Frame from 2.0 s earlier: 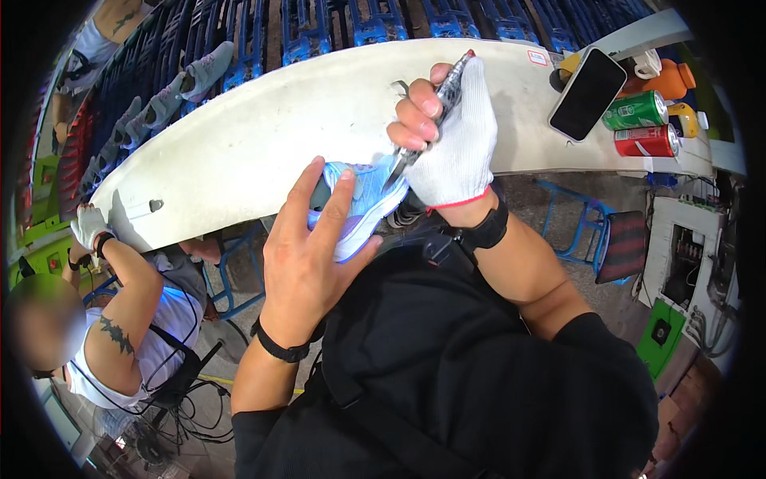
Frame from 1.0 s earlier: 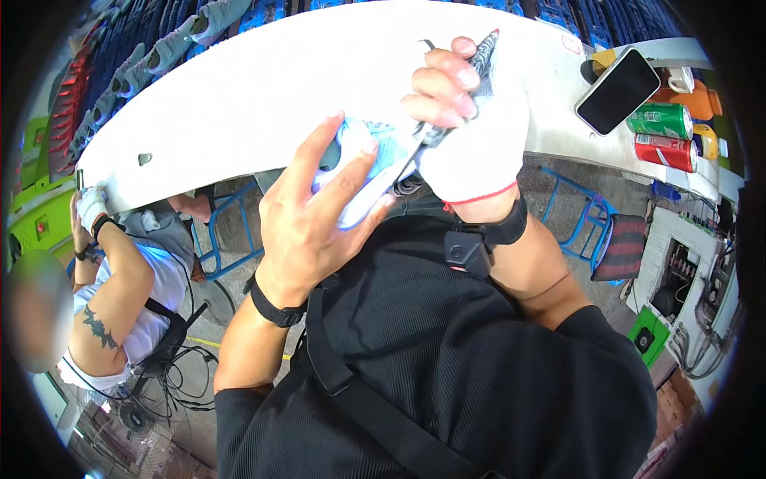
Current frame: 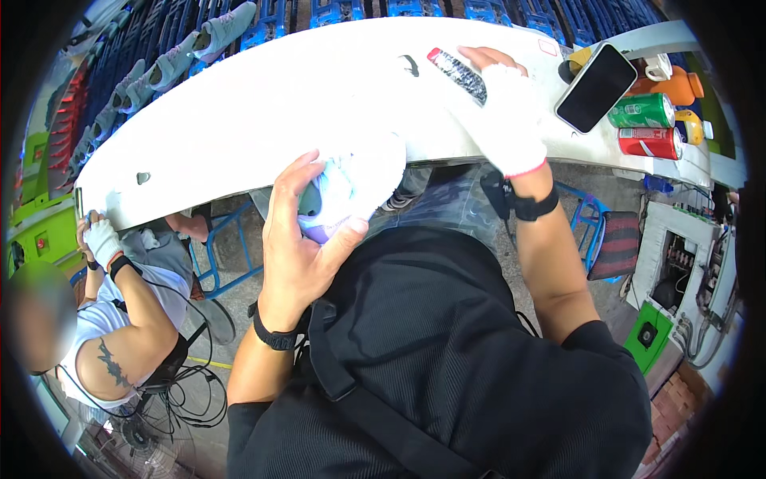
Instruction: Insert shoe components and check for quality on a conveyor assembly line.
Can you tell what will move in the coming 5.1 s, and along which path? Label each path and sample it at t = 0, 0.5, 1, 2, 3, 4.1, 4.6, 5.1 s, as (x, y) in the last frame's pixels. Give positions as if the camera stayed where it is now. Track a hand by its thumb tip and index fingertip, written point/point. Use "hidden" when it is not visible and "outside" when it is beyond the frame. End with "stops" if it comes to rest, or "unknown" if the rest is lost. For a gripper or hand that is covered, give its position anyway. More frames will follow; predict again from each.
light blue child's sneaker with sole: (349, 189) (360, 181) (460, 143) hidden hidden hidden hidden hidden
light blue sneaker upper: (224, 31) (224, 31) (224, 31) (224, 31) (224, 31) (294, 2) (269, 56) (237, 114)
left hand: (361, 221)/(320, 162) (353, 198)/(331, 154) (264, 197)/(269, 222) (199, 274)/(191, 265) (227, 223)/(236, 218) (299, 2)/outside (292, 39)/(291, 34) (307, 85)/(314, 52)
right hand: (454, 90)/(471, 58) (399, 198)/(387, 146) (454, 205)/(496, 103) unknown

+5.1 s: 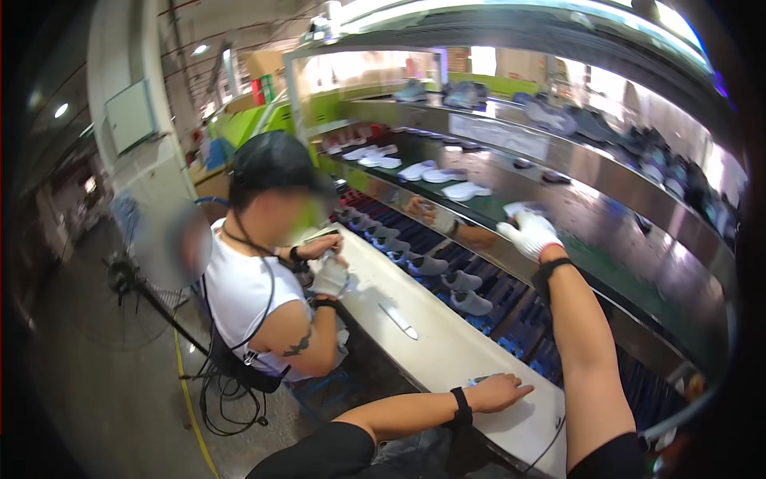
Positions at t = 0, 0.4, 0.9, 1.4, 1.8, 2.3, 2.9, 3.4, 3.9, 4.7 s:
light blue sneaker upper: (493, 384) (527, 436) (524, 431) (523, 434) (522, 435) (501, 425) (533, 439) (527, 445) (537, 441) (520, 424)
white and purple shoe sole: (522, 212) (573, 266) (533, 453) (523, 448) (524, 445) (507, 436) (536, 443) (532, 450) (537, 450) (532, 425)
left hand: (516, 399)/(531, 387) (512, 450)/(537, 444) (506, 444)/(506, 434) (508, 454)/(501, 441) (509, 452)/(499, 439) (486, 451)/(509, 413) (516, 452)/(540, 425) (511, 461)/(515, 445) (516, 467)/(518, 444) (510, 440)/(528, 414)
right hand: (501, 227)/(513, 223) (570, 296)/(576, 288) (534, 457)/(537, 450) (506, 458)/(524, 454) (506, 453)/(524, 455) (491, 451)/(508, 441) (517, 454)/(546, 428) (518, 452)/(533, 437) (524, 460)/(541, 446) (524, 433)/(544, 389)

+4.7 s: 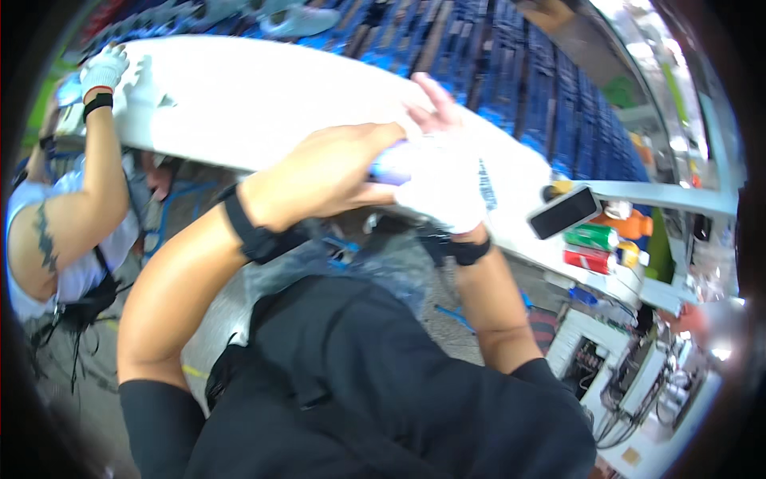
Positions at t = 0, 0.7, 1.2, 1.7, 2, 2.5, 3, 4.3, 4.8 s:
light blue sneaker upper: (389, 163) (373, 125) (453, 152) (390, 177) (352, 176) (365, 184) (367, 186) (643, 124) hidden
white and purple shoe sole: (409, 165) (402, 131) (471, 149) (396, 200) (353, 201) (361, 210) (361, 213) (624, 160) hidden
light blue sneaker upper: (299, 20) (299, 20) (299, 20) (299, 20) (299, 20) (299, 20) (299, 20) (384, 48) (353, 131)
left hand: (383, 193)/(398, 141) (384, 162)/(368, 125) (445, 177)/(425, 135) (367, 243)/(409, 145) (351, 231)/(346, 140) (358, 218)/(369, 166) (350, 219)/(377, 163) (376, 49)/(365, 32) (348, 137)/(360, 109)
right hand: (399, 183)/(416, 92) (433, 103)/(422, 93) (490, 120)/(452, 95) (392, 214)/(420, 156) (370, 210)/(385, 166) (374, 211)/(390, 205) (362, 214)/(370, 158) (641, 204)/(666, 155) unknown

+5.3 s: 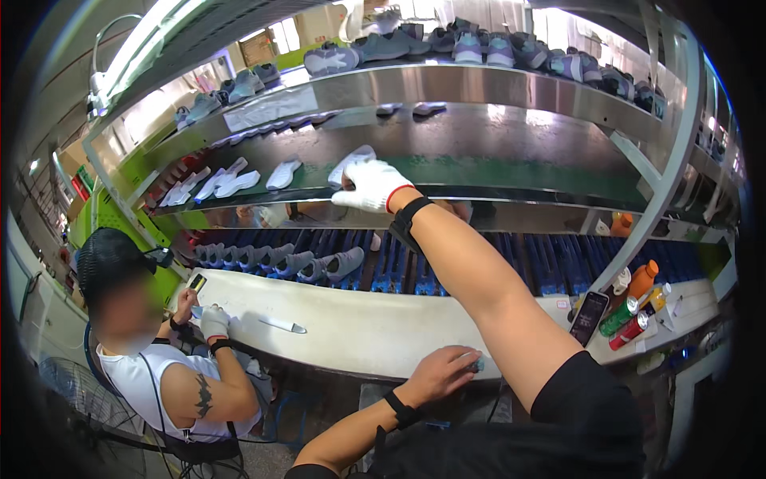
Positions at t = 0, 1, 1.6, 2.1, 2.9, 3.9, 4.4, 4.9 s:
light blue sneaker upper: (474, 363) (449, 361) (469, 361) (459, 364) (432, 369) (472, 366) (483, 361) (473, 365)
white and purple shoe sole: (351, 165) (481, 376) (473, 374) (471, 377) (446, 375) (482, 374) (490, 373) (478, 382)
left hand: (468, 374)/(478, 356) (438, 370)/(430, 371) (463, 386)/(450, 378) (444, 378)/(431, 380) (433, 390)/(422, 355) (461, 387)/(458, 372) (480, 391)/(472, 379) (474, 400)/(469, 388)
right hand: (338, 201)/(351, 190) (470, 383)/(475, 377) (465, 391)/(481, 377) (460, 381)/(477, 378) (443, 390)/(454, 379) (455, 392)/(472, 365) (479, 399)/(489, 368) (465, 409)/(476, 373)

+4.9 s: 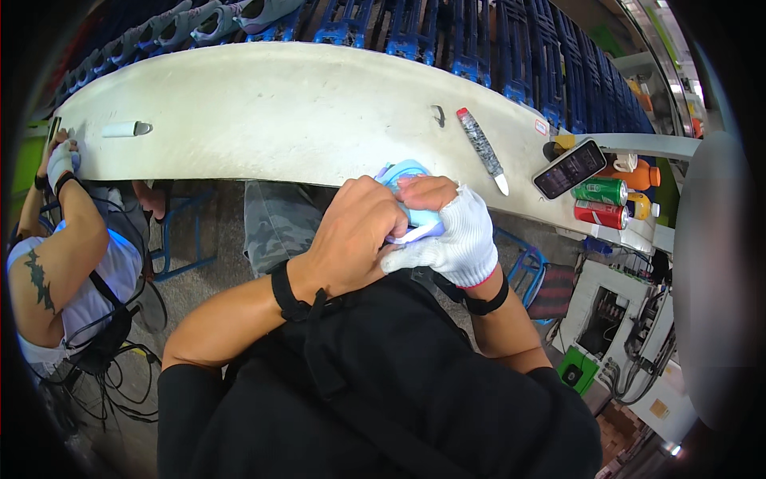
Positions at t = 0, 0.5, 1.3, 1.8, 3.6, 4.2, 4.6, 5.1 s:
light blue sneaker upper: (410, 194) (406, 199) (384, 144) (384, 119) (417, 177) (517, 133) hidden hidden
white and purple shoe sole: (416, 230) (406, 229) (413, 144) (407, 126) (418, 212) (503, 157) hidden hidden
light blue sneaker upper: (269, 12) (269, 12) (269, 12) (269, 12) outside (310, 119) (315, 102) (440, 199)
left hand: (398, 240)/(395, 228) (400, 241)/(387, 200) (377, 177)/(374, 125) (378, 154)/(362, 108) (354, 50)/(346, 7) (297, 115)/(291, 91) (335, 111)/(347, 79) (395, 189)/(416, 167)
right hand: (383, 258)/(409, 201) (383, 254)/(408, 224) (375, 161)/(389, 95) (414, 88)/(395, 83) (408, 234)/(448, 172) (495, 161)/(551, 119) unknown

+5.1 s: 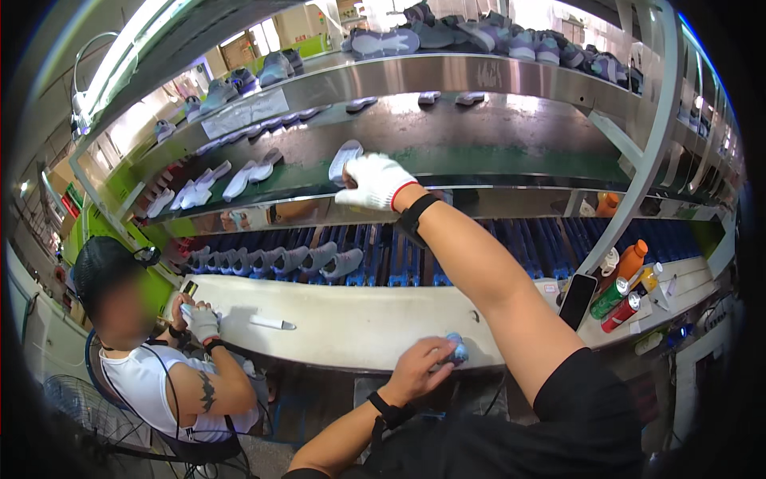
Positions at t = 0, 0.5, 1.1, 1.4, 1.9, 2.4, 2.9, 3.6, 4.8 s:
light blue sneaker upper: (454, 350) (436, 340) (451, 342) (452, 342) (450, 343) (432, 349) (444, 350) (443, 347) (443, 328)
white and purple shoe sole: (346, 163) (468, 316) (454, 365) (456, 364) (449, 363) (427, 369) (438, 371) (460, 365) (467, 328)
left hand: (448, 363)/(455, 345) (431, 361)/(424, 351) (447, 377)/(433, 367) (448, 377)/(433, 369) (433, 373)/(432, 355) (430, 386)/(414, 345) (432, 382)/(428, 343) (465, 386)/(451, 371) (449, 355)/(443, 330)
right hand: (341, 200)/(355, 183) (481, 318)/(483, 306) (452, 382)/(467, 369) (453, 382)/(471, 371) (436, 377)/(455, 370) (435, 387)/(443, 368) (443, 383)/(456, 349) (450, 387)/(466, 350) (455, 356)/(453, 318)

